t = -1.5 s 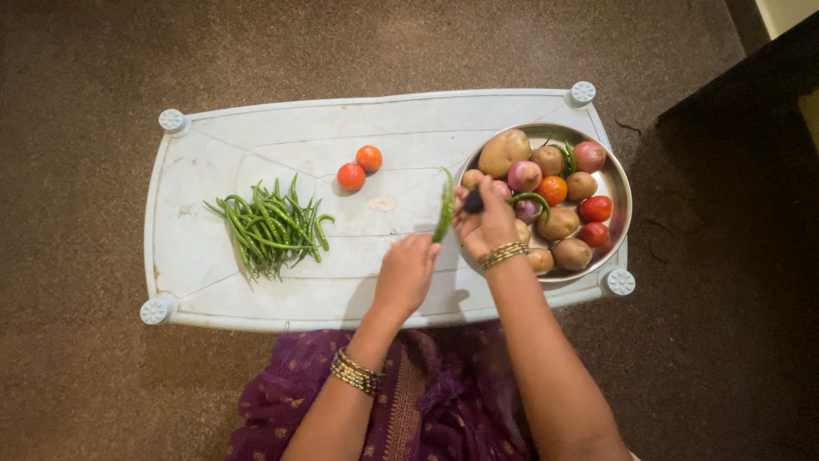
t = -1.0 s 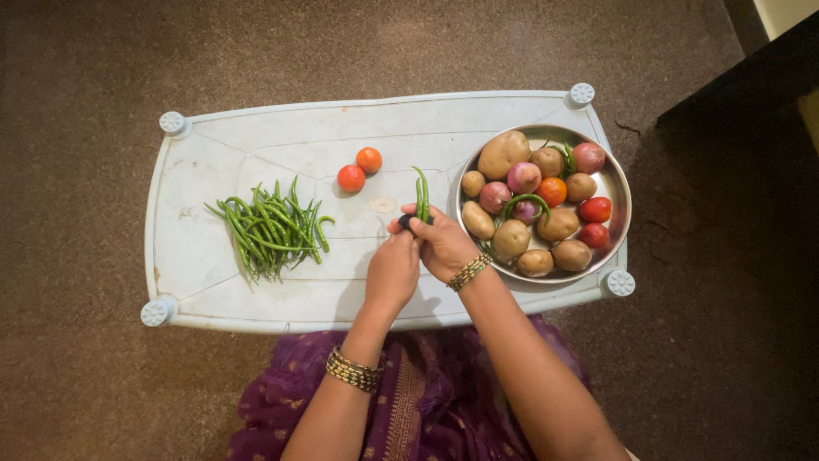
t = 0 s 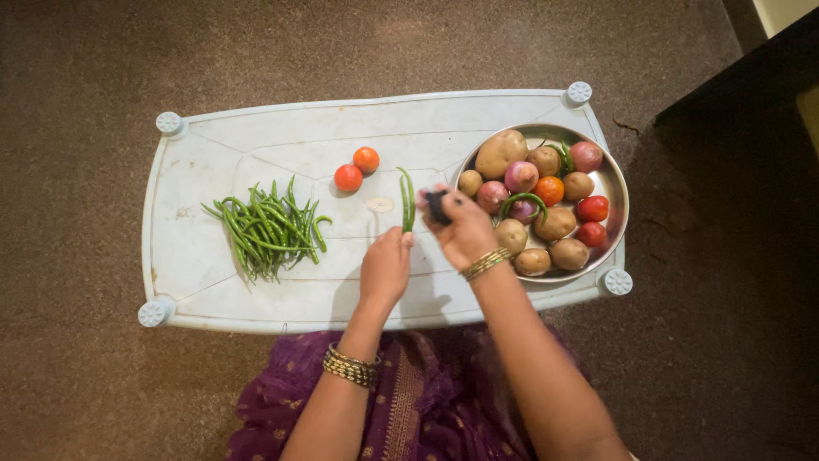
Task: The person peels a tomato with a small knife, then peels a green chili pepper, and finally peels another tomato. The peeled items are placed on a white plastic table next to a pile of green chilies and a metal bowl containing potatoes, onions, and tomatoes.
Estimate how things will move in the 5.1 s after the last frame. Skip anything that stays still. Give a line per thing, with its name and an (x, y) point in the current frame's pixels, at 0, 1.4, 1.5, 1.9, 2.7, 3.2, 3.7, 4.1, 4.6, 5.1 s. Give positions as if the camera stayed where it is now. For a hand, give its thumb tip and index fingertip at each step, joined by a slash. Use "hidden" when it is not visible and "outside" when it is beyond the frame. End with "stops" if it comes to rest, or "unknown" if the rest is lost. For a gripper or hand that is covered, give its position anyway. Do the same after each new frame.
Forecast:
small bunch of green chilies: (407, 202) (433, 206) (419, 202) (419, 198) (461, 226) (396, 194) (418, 195) (434, 199) (456, 227) (422, 206)
small black scrubbing pad: (436, 206) (466, 199) (434, 213) (408, 224) (471, 199) hidden hidden hidden hidden (443, 211)
left hand: (409, 236)/(404, 243) (428, 243)/(421, 248) (418, 236)/(412, 242) (415, 238)/(411, 245) (442, 258)/(432, 261) (398, 233)/(401, 238) (419, 241)/(419, 243) (434, 247)/(427, 252) (447, 258)/(436, 261) (419, 241)/(414, 245)
right hand: (448, 196)/(438, 188) (476, 189)/(475, 180) (441, 197)/(430, 193) (412, 216)/(406, 210) (486, 181)/(478, 175) (400, 221)/(387, 216) (413, 220)/(402, 215) (429, 208)/(419, 202) (461, 190)/(454, 183) (451, 188)/(443, 189)

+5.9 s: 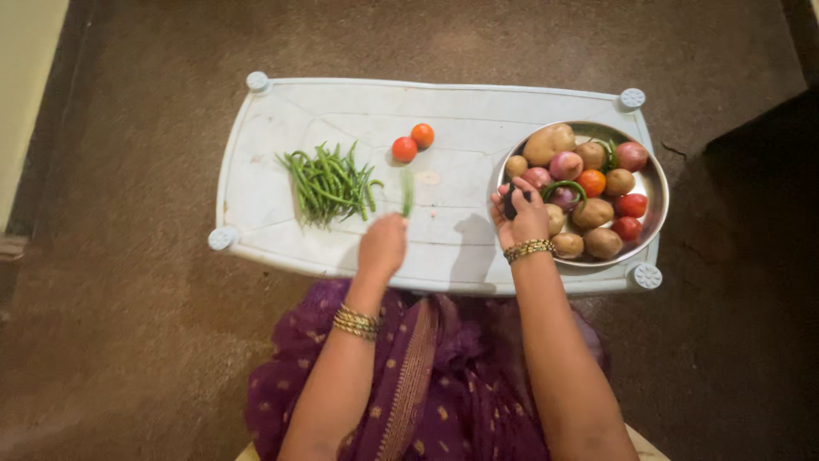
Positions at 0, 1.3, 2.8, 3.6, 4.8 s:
small black scrubbing pad: (511, 201) (518, 245) (471, 212) (470, 188) (461, 196)
red tomato: (627, 228) (627, 228) (448, 209) stops
left hand: (404, 221)/(399, 226) (389, 257)/(398, 265) (437, 194)/(449, 189) (444, 192)/(451, 190) (444, 188)/(454, 194)
right hand: (515, 190)/(515, 181) (520, 234)/(519, 223) (455, 209)/(460, 205) (467, 193)/(469, 180) (461, 197)/(457, 187)

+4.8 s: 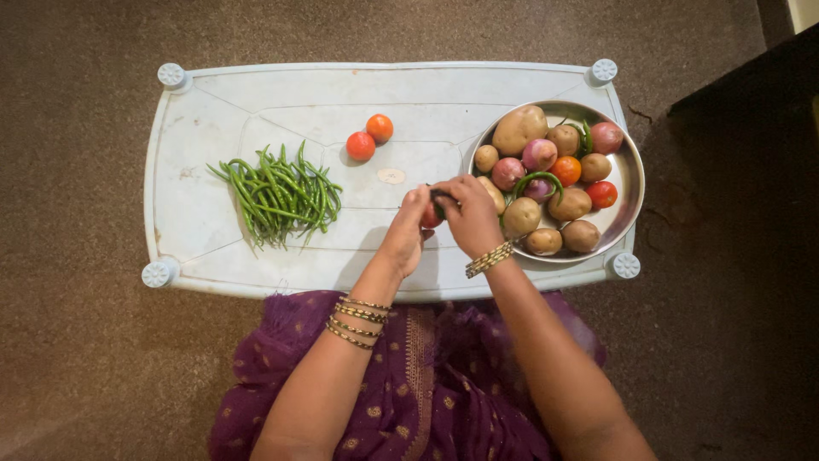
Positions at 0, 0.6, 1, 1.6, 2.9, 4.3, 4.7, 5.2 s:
small black scrubbing pad: (440, 201) (415, 205) (417, 216) (447, 191) (419, 192) (418, 194) (442, 190) (413, 192)
red tomato: (430, 214) (414, 202) (412, 197) (432, 206) (418, 208) (414, 206) (424, 201) (408, 203)
left hand: (420, 191)/(431, 195) (407, 198)/(415, 191) (393, 188)/(408, 181) (422, 194)/(427, 182) (418, 196)/(425, 193) (404, 190)/(414, 181) (413, 191)/(422, 185) (393, 186)/(404, 181)
right hand: (441, 202)/(435, 191) (422, 213)/(418, 204) (435, 218)/(424, 210) (447, 195)/(445, 187) (428, 200)/(422, 189) (429, 202)/(424, 191) (442, 191)/(437, 187) (424, 205)/(418, 192)

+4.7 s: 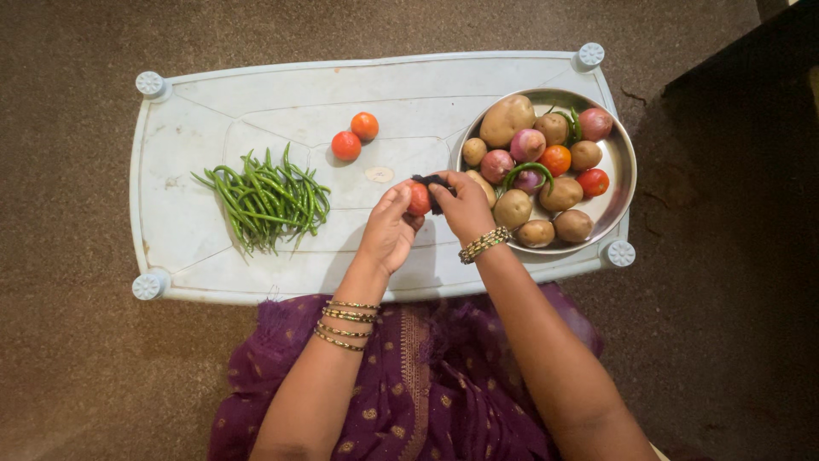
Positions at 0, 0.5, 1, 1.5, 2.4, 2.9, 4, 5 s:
small black scrubbing pad: (433, 187) (402, 191) (399, 200) (423, 187) (395, 204) (410, 192) (403, 200) (432, 188)
red tomato: (416, 199) (400, 201) (398, 191) (414, 202) (395, 188) (406, 203) (401, 190) (410, 195)
left hand: (403, 189)/(413, 183) (383, 185)/(395, 179) (383, 186)/(393, 177) (400, 188)/(411, 189) (376, 183)/(387, 175) (396, 188)/(405, 180) (386, 187)/(396, 180) (398, 187)/(406, 175)
right hand: (432, 188)/(428, 184) (413, 204)/(407, 190) (416, 209)/(401, 201) (425, 193)/(418, 182) (410, 215)/(398, 207) (415, 201)/(411, 191) (410, 210)/(404, 200) (428, 190)/(428, 181)

